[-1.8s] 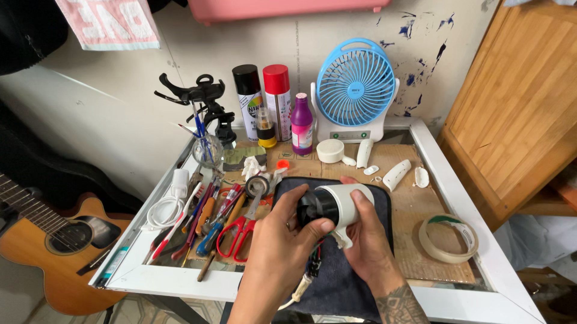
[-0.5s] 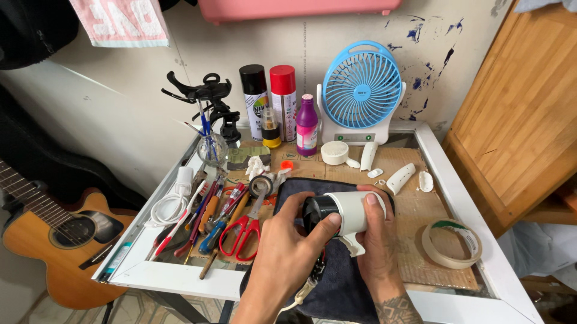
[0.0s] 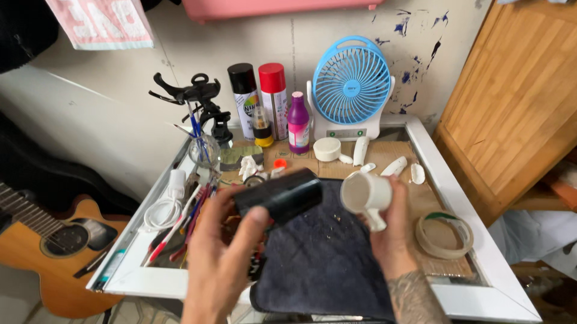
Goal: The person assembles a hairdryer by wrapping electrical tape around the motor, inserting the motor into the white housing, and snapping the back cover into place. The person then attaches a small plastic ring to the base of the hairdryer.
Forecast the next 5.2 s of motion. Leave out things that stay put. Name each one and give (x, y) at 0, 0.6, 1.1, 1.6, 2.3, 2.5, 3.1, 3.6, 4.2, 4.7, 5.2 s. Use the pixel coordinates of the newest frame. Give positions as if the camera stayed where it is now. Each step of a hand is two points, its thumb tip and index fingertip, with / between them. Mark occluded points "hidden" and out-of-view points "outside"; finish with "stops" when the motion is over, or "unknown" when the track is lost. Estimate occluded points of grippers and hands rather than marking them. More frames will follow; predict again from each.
white hairdryer housing: (367, 194) (363, 203) (372, 210) (357, 228) (332, 255) (332, 255) (339, 259) (349, 261) (321, 229) (331, 235) (331, 236)
black hairdryer motor with cord: (279, 200) (310, 215) (310, 218) (308, 241) (290, 259) (294, 258) (300, 267) (310, 291) (331, 263) (349, 268) (353, 269)
left hand: (258, 215)/(249, 197) (294, 244)/(276, 185) (294, 242)/(275, 184) (314, 271)/(294, 199) (276, 204)/(301, 206) (281, 203)/(304, 207) (289, 210)/(308, 208) (282, 227)/(326, 228) (301, 238)/(307, 214) (347, 278)/(313, 214) (355, 299)/(329, 222)
right hand: (400, 177)/(379, 177) (386, 185)/(364, 184) (402, 191)/(375, 185) (384, 209)/(362, 196) (347, 227)/(331, 228) (345, 228)/(331, 233) (349, 240)/(340, 234) (364, 259)/(347, 222) (349, 224)/(323, 224) (376, 239)/(340, 211) (383, 236)/(353, 214)

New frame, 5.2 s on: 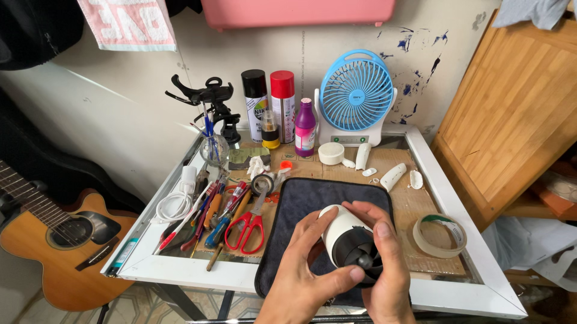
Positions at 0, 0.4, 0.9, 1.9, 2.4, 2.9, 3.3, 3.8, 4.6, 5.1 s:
white hairdryer housing: (339, 225) (344, 225) (336, 225) (335, 220) (334, 216) (329, 208) (333, 208) (330, 202) (334, 199) (337, 196)
black hairdryer motor with cord: (358, 255) (362, 255) (339, 264) (345, 256) (341, 254) (340, 244) (346, 242) (322, 219) (337, 226) (342, 226)
left hand: (360, 278)/(337, 213) (362, 274)/(341, 217) (318, 226)/(324, 210) (315, 221)/(315, 225) (319, 215)/(314, 200) (316, 205)/(313, 192) (313, 208)/(313, 213) (289, 175)/(312, 185) (299, 183)/(325, 191) (313, 186)/(322, 185)
right hand: (387, 225)/(358, 207) (385, 226)/(364, 210) (364, 233)/(351, 204) (375, 226)/(357, 217) (365, 221)/(353, 198) (365, 212)/(338, 195) (378, 211)/(343, 193) (363, 196)/(332, 190) (365, 195)/(335, 187) (363, 200)/(338, 189)

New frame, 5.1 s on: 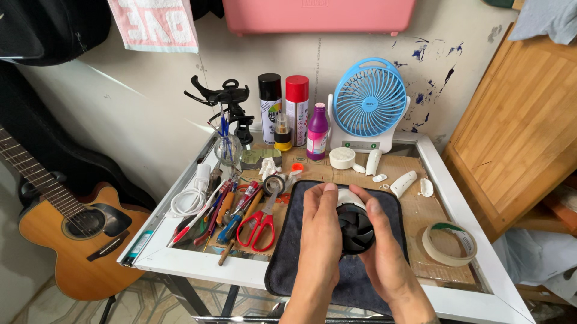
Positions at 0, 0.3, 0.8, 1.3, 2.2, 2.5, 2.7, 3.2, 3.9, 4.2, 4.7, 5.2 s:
white hairdryer housing: (350, 199) (356, 197) (354, 203) (346, 220) (369, 216) (374, 216) (375, 216) (371, 217) (461, 197) (441, 194) (430, 207) (437, 210)
black hairdryer motor with cord: (354, 229) (356, 229) (358, 215) (333, 204) (353, 194) (358, 195) (359, 194) (356, 195) (461, 165) (439, 166) (423, 183) (432, 185)
left hand: (328, 188)/(336, 188) (343, 199)/(348, 185) (333, 189)/(356, 196) (314, 187)/(338, 210) (330, 264)/(328, 240) (330, 258)/(315, 226) (305, 269)/(295, 249) (294, 310)/(289, 292) (362, 217)/(361, 212) (367, 205)/(369, 203) (359, 167)/(349, 146) (359, 168)/(355, 146)
right hand: (377, 204)/(350, 192) (389, 200)/(360, 185) (390, 191)/(355, 196) (357, 219)/(342, 202) (360, 225)/(367, 204) (363, 225)/(373, 203) (365, 224)/(375, 203) (363, 224)/(373, 204) (444, 191)/(468, 183) (427, 191)/(451, 182) (414, 207)/(442, 194) (423, 209)/(445, 198)

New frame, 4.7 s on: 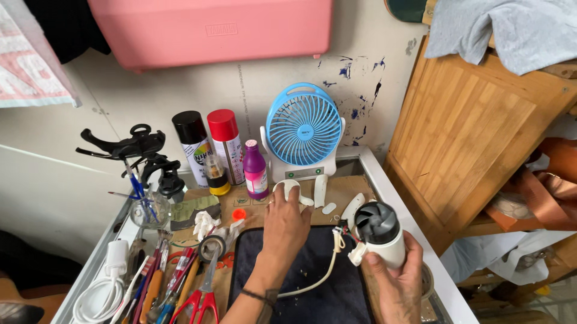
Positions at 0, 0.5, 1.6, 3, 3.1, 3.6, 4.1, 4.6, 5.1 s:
white hairdryer housing: (387, 249) (394, 252) (351, 209) (336, 214) stops
black hairdryer motor with cord: (377, 222) (386, 224) (319, 204) (307, 213) (306, 213) (306, 212) (308, 213) (310, 214) hidden
round white back cover: (287, 188) (298, 188) (282, 197) (292, 210) (291, 210) (292, 210) (298, 212) stops
left hand: (309, 211)/(295, 188) (310, 206)/(303, 182) (273, 210)/(273, 177) (294, 223)/(289, 189) (292, 226)/(289, 189) (294, 221)/(288, 188) (303, 230)/(294, 191) (304, 235)/(297, 191) (301, 229)/(296, 192)
right hand: (371, 254)/(397, 231) (381, 257)/(400, 234) (340, 229)/(348, 196) (332, 220)/(337, 200) (332, 219)/(337, 200) (328, 225)/(336, 197) (327, 227)/(340, 196) (329, 230)/(342, 198) (323, 239)/(343, 204)

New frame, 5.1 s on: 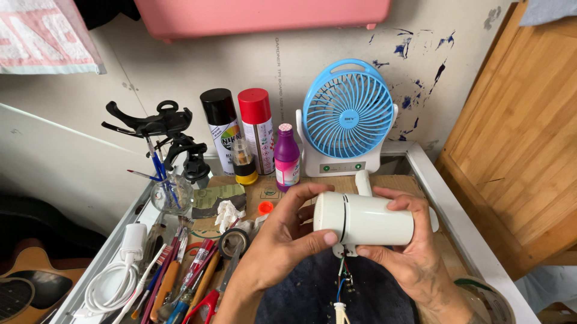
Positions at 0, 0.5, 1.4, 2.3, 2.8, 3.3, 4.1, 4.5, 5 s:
white hairdryer housing: (379, 221) (367, 233) (359, 238) (360, 240) (384, 229) (372, 216) (360, 224) (363, 231) (360, 210)
round white back cover: (329, 216) (319, 229) (323, 236) (324, 237) (345, 235) (362, 255) (361, 266) (367, 274) (369, 240)
left hand: (335, 237)/(327, 188) (316, 204)/(327, 199) (310, 209)/(322, 207) (314, 216)/(321, 210) (331, 214)/(348, 202) (369, 268)/(361, 198) (379, 314)/(356, 197) (391, 312)/(361, 198) (359, 263)/(347, 193)
right hand: (360, 249)/(388, 205) (349, 255)/(373, 218) (348, 269)/(362, 214) (346, 275)/(358, 224) (378, 258)/(379, 206) (402, 217)/(375, 197) (371, 303)/(370, 189) (376, 306)/(370, 191) (395, 228)/(365, 199)

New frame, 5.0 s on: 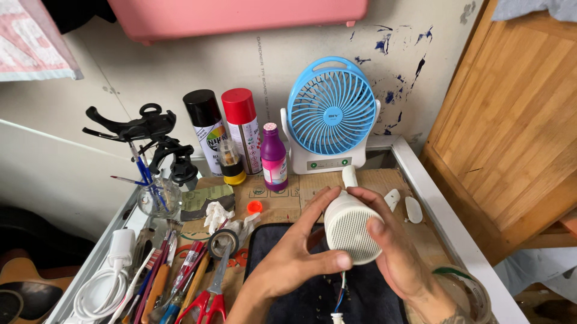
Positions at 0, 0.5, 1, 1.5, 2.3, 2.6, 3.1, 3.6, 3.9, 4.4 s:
white hairdryer housing: (345, 205) (339, 220) (346, 235) (342, 241) (347, 236) (342, 229) (328, 213) (328, 223) (327, 217) (332, 218)
round white back cover: (354, 234) (316, 195) (304, 230) (306, 242) (315, 238) (308, 233) (288, 220) (291, 229) (290, 227) (296, 228)
left hand: (344, 257)/(332, 189) (290, 193)/(331, 209) (272, 189)/(321, 214) (288, 202)/(312, 213) (300, 199)/(325, 211) (314, 206)/(319, 207) (294, 202)/(297, 199) (289, 199)/(303, 207) (286, 197)/(300, 203) (290, 205)/(300, 209)
right hand: (378, 222)/(351, 195) (339, 228)/(334, 204) (342, 259)/(332, 215) (360, 215)/(338, 220) (363, 205)/(346, 213) (363, 204)/(345, 202) (323, 273)/(322, 264) (322, 276)/(315, 259) (319, 276)/(317, 252) (315, 269)/(334, 245)

